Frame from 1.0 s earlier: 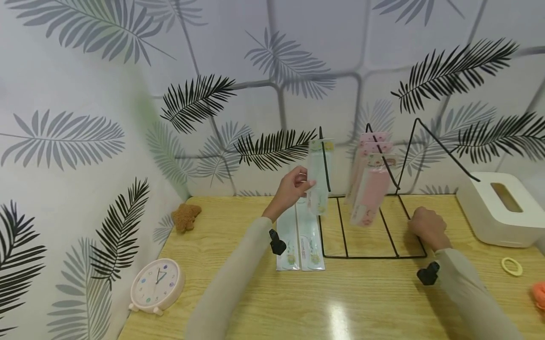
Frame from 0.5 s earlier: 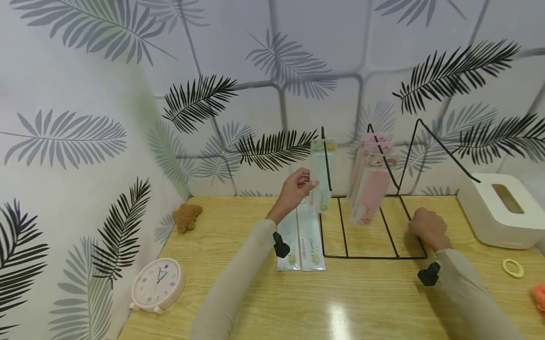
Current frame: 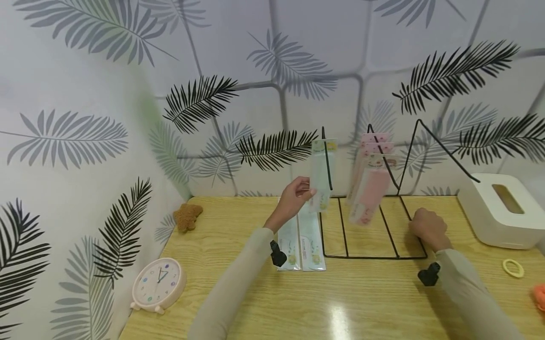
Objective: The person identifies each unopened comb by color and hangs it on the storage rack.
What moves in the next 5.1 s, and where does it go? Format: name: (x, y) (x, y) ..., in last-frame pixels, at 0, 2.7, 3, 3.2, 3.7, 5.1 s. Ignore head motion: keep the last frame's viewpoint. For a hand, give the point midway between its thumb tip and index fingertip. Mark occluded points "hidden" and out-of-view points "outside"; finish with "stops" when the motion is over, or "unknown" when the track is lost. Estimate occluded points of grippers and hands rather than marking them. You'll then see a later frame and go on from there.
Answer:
packaged light green comb: (321, 176) (324, 145) stops
packaged light green comb: (289, 236) (272, 202) (289, 199) (308, 212) (324, 226) (324, 187)
left hand: (311, 184) (270, 203) (283, 206) (296, 218) (311, 231) (315, 193)

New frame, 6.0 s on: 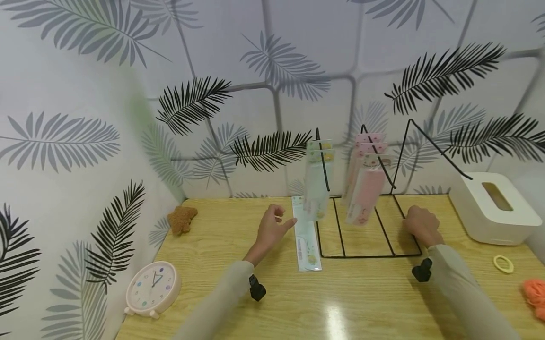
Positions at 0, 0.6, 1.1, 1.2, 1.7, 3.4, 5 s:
packaged light green comb: (307, 234) (306, 234) (295, 234) (293, 232) (283, 229) (324, 236) (319, 202)
left hand: (291, 212) (302, 227) (296, 229) (294, 228) (281, 220) (308, 235) (307, 205)

